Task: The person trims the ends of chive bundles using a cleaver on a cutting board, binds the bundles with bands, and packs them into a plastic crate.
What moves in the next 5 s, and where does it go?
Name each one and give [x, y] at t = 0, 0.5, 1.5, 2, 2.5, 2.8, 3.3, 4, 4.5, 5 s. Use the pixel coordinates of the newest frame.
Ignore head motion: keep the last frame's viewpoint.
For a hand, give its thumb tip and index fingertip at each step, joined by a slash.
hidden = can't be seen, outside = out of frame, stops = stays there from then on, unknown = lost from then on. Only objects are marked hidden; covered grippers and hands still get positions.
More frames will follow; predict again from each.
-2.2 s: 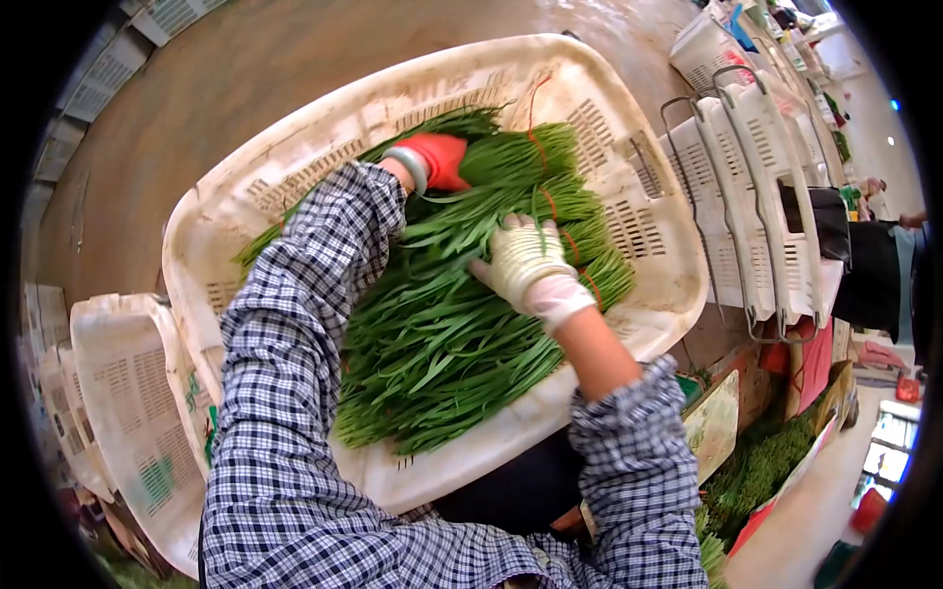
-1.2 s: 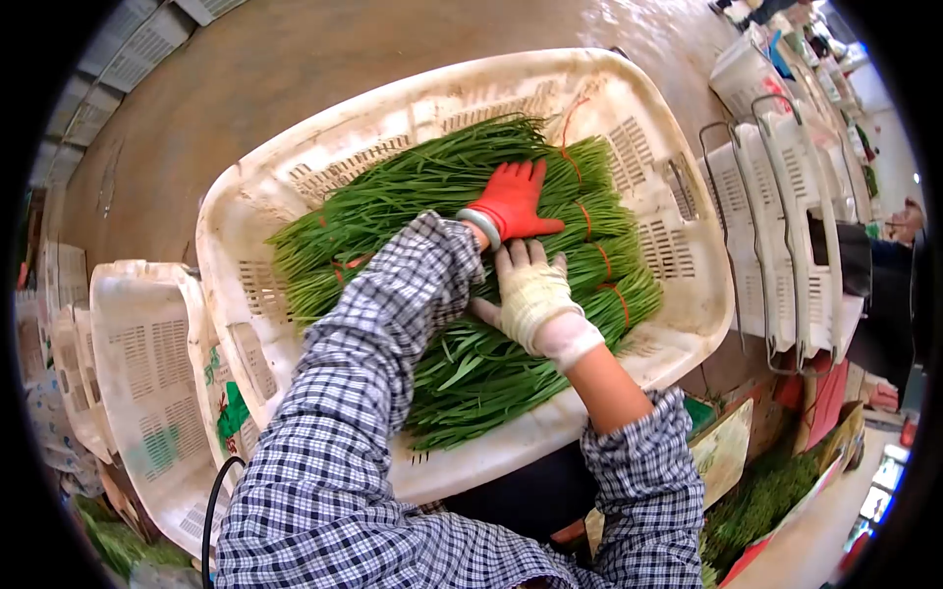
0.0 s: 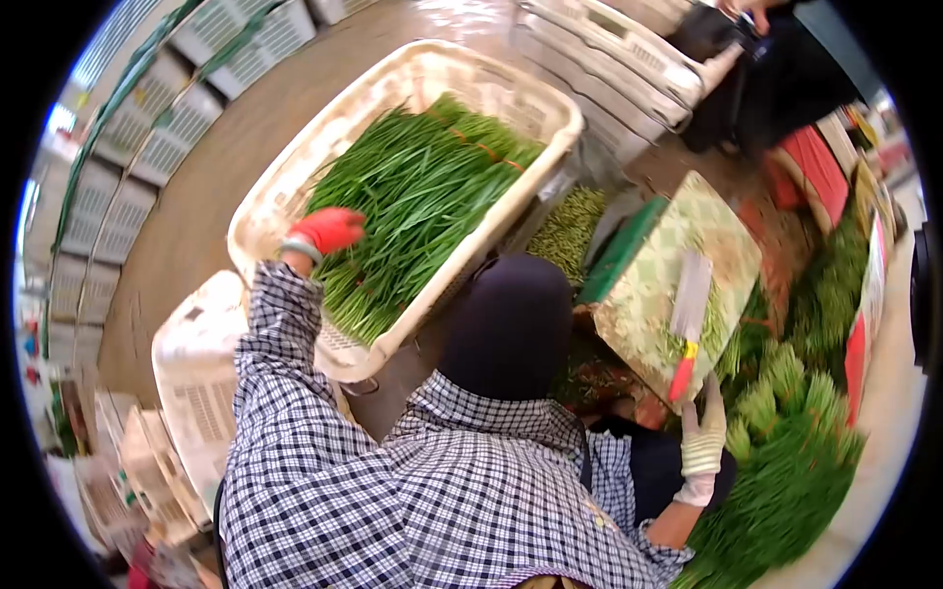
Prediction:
chive bundle tied with red band: [395, 155] [395, 155] [395, 155] [395, 155] [395, 155] [405, 149] [428, 143] [394, 95] [328, 35] [594, 190]
left hand: [359, 227]/[361, 211] [427, 194]/[393, 171] [428, 204]/[396, 177] [427, 203]/[395, 174] [381, 133]/[372, 124] [424, 117]/[401, 107] [449, 109]/[424, 112] [412, 62]/[384, 43] [164, 55]/[189, 33] [441, 75]/[485, 71]
right hand: [688, 402]/[711, 373] [569, 243]/[564, 196] [393, 159]/[400, 156] [428, 118]/[432, 127] [581, 239]/[566, 209] [477, 172]/[464, 155] [490, 202]/[477, 178] [484, 202]/[479, 175] [547, 99]/[547, 37] [741, 224]/[735, 171]

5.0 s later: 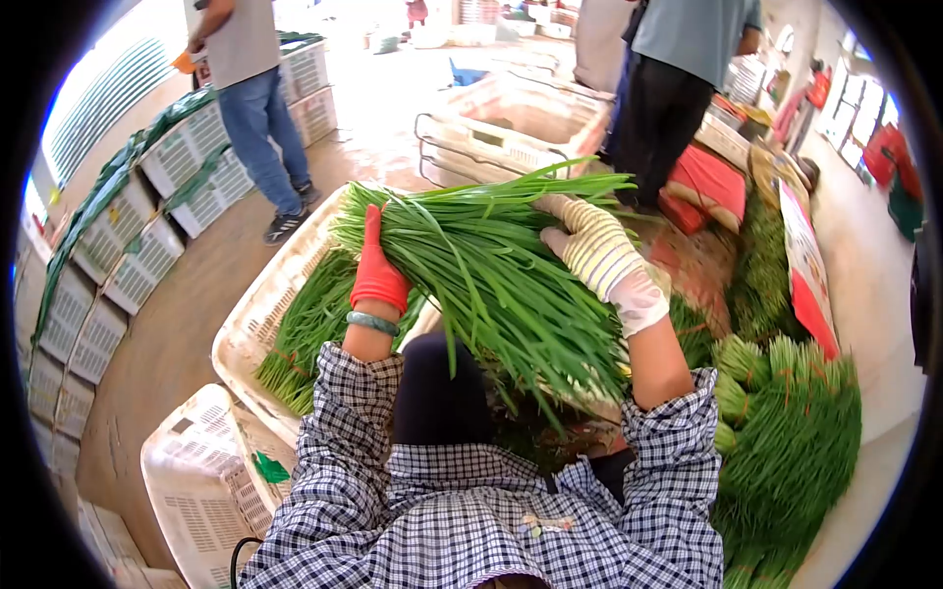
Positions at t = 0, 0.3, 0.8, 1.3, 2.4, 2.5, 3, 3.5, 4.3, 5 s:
chive bundle tied with red band: [479, 262] [482, 272] [439, 240] [392, 233] [348, 240] [349, 235] [379, 193] [408, 209] [418, 233] [429, 243]
left hand: [370, 208]/[394, 202] [379, 206]/[404, 200] [335, 203]/[361, 194] [294, 201]/[303, 202] [291, 184]/[262, 195] [288, 182]/[261, 193] [270, 193]/[276, 193] [294, 203]/[320, 192] [317, 211]/[342, 201] [320, 215]/[347, 201]
right hand: [549, 231]/[536, 205] [572, 248]/[560, 218] [525, 267]/[515, 259] [536, 269]/[525, 248] [524, 324]/[513, 305] [524, 322]/[515, 304] [523, 327]/[512, 311] [531, 335]/[523, 316] [450, 212]/[443, 197] [503, 271]/[495, 261]

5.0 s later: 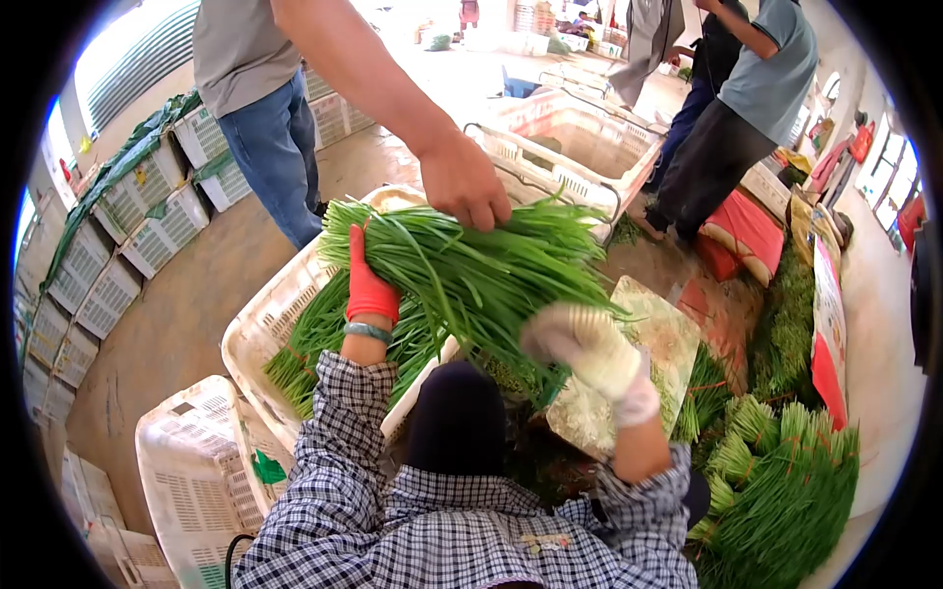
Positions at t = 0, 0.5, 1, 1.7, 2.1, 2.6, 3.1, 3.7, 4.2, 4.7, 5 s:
chive bundle tied with red band: [464, 268] [472, 271] [462, 287] [455, 296] [452, 302] [458, 301] [473, 306] [495, 304] [535, 346] [556, 366] [563, 367]
left hand: [353, 227]/[383, 215] [349, 228]/[384, 215] [347, 240]/[379, 218] [347, 241]/[382, 219] [336, 244]/[370, 220] [342, 245]/[374, 223] [332, 236]/[367, 214] [386, 230]/[431, 219] [462, 239]/[498, 239] [491, 248]/[527, 251] [505, 254]/[545, 261]
right hand: [546, 331]/[539, 319] [611, 252]/[598, 236] [609, 252]/[596, 237] [528, 294]/[546, 301] [671, 307]/[618, 323] [593, 256]/[586, 268] [626, 326]/[617, 314] [578, 299]/[560, 258] [652, 292]/[638, 289] [729, 326]/[726, 285] [681, 335]/[678, 289]

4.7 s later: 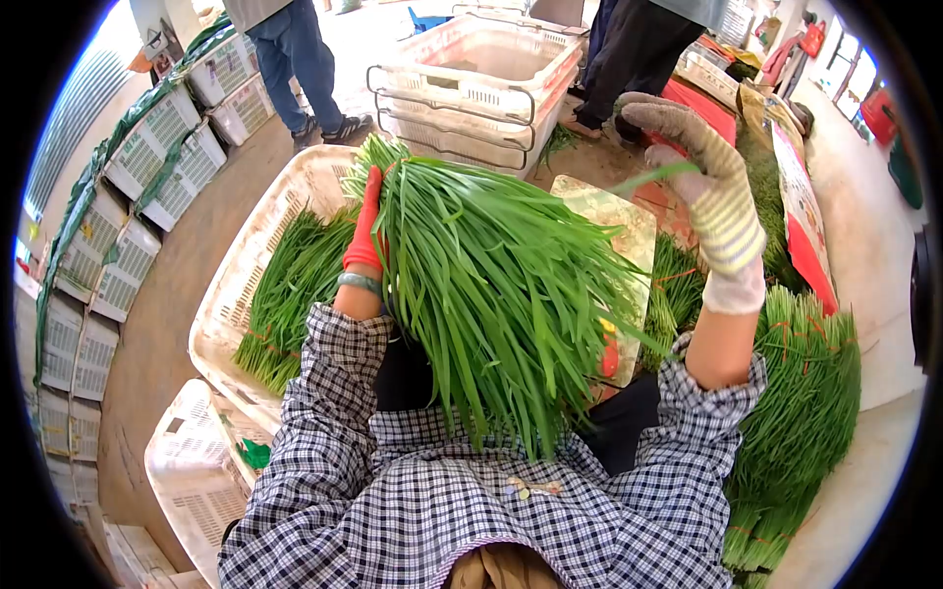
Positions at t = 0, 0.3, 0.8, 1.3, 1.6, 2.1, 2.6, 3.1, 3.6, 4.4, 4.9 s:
chive bundle tied with red band: [479, 272] [481, 270] [518, 312] [509, 317] [506, 314] [503, 315] [497, 314] [483, 306] [487, 303] [495, 273] [585, 155]
left hand: [379, 169]/[420, 163] [387, 168]/[436, 166] [448, 206]/[501, 208] [459, 222]/[502, 226] [459, 228]/[488, 229] [459, 228]/[487, 231] [464, 233]/[472, 224] [439, 227]/[458, 221] [435, 225]/[468, 222] [511, 235]/[478, 163] [471, 215]/[558, 217]
right hand: [638, 174]/[620, 128] [590, 202]/[578, 154] [571, 278]/[544, 233] [525, 288]/[540, 281] [520, 287]/[534, 259] [529, 276]/[527, 274] [509, 273]/[512, 272] [529, 293]/[532, 292] [631, 185]/[631, 182] [514, 212]/[533, 156] [599, 233]/[616, 183]

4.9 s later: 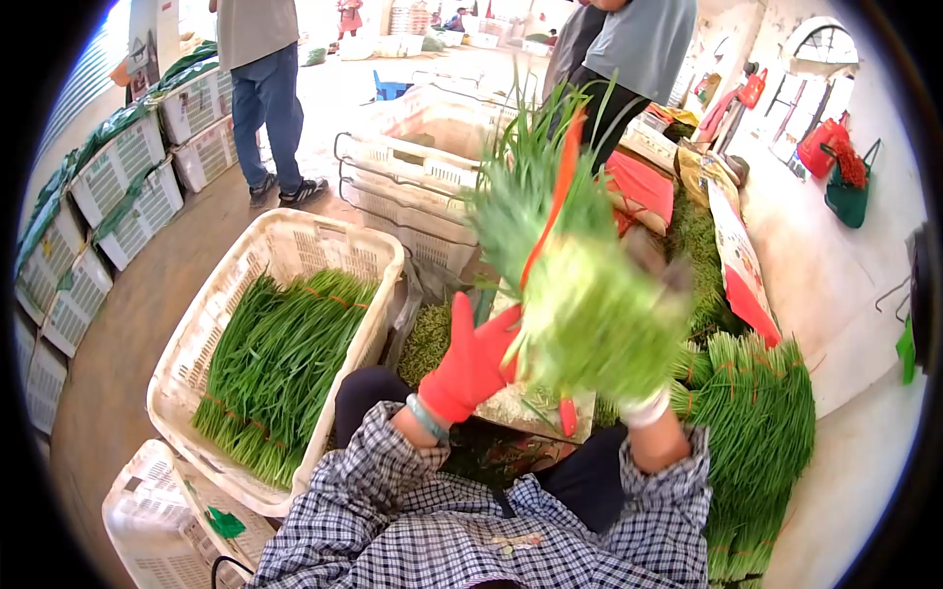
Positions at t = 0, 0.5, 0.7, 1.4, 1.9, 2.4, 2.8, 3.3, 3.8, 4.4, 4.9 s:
chive bundle tied with red band: [567, 250] [506, 335] [483, 320] [473, 340] [462, 334] [464, 308] [467, 309] [537, 307] [549, 362] [531, 353] [567, 331]
left hand: [468, 301]/[540, 302] [499, 382]/[505, 364] [474, 358]/[486, 351] [457, 360]/[478, 357] [451, 356]/[475, 351] [464, 355]/[464, 340] [448, 327]/[472, 318] [507, 322]/[550, 323] [506, 325]/[500, 276] [474, 301]/[497, 294] [488, 342]/[509, 330]
right hand: [579, 316]/[591, 273] [509, 362]/[533, 318] [505, 345]/[536, 299] [490, 329]/[498, 327] [502, 340]/[495, 340] [479, 323]/[510, 284] [544, 304]/[556, 269] [553, 333]/[583, 292] [545, 277]/[524, 228] [516, 306]/[507, 269] [474, 299]/[471, 303]

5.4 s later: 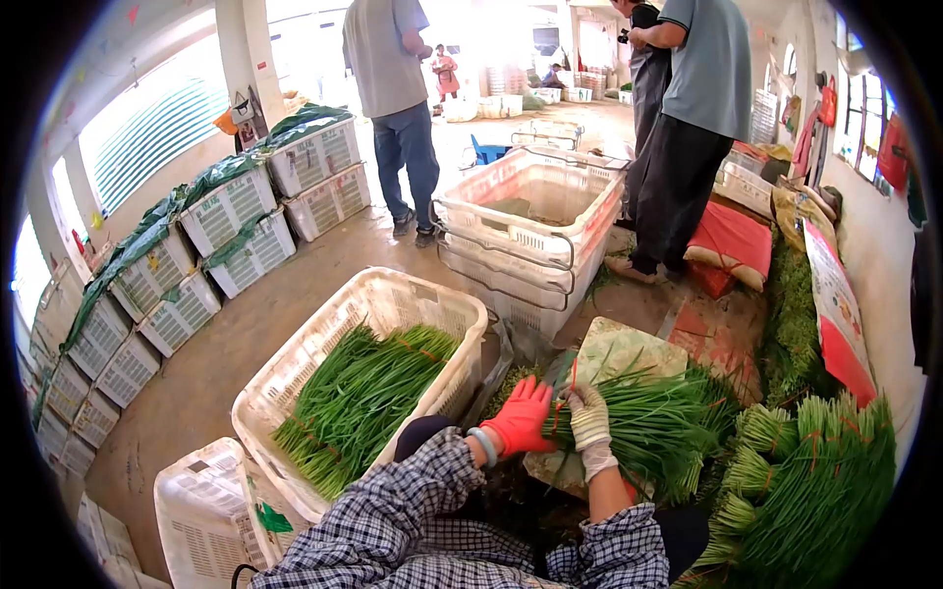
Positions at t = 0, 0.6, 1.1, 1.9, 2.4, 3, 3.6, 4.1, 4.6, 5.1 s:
chive bundle tied with red band: [626, 420] [622, 420] [635, 423] [550, 394] [568, 399] [572, 394] [589, 393] [582, 407] [578, 398] [543, 375]
left hand: [556, 436]/[554, 386] [555, 434]/[558, 416] [568, 440]/[589, 388] [515, 432]/[541, 428] [553, 458]/[552, 418] [546, 425]/[548, 410] [571, 436]/[572, 415] [538, 413]/[541, 400] [532, 415]/[534, 402] [513, 376]/[512, 363]
right hand: [569, 390]/[565, 387] [552, 420]/[547, 417] [573, 455]/[571, 450] [569, 458]/[574, 421] [562, 422]/[581, 390] [599, 410]/[599, 397] [604, 416]/[604, 395] [626, 411]/[622, 403] [637, 408]/[638, 402] [641, 426]/[641, 418]

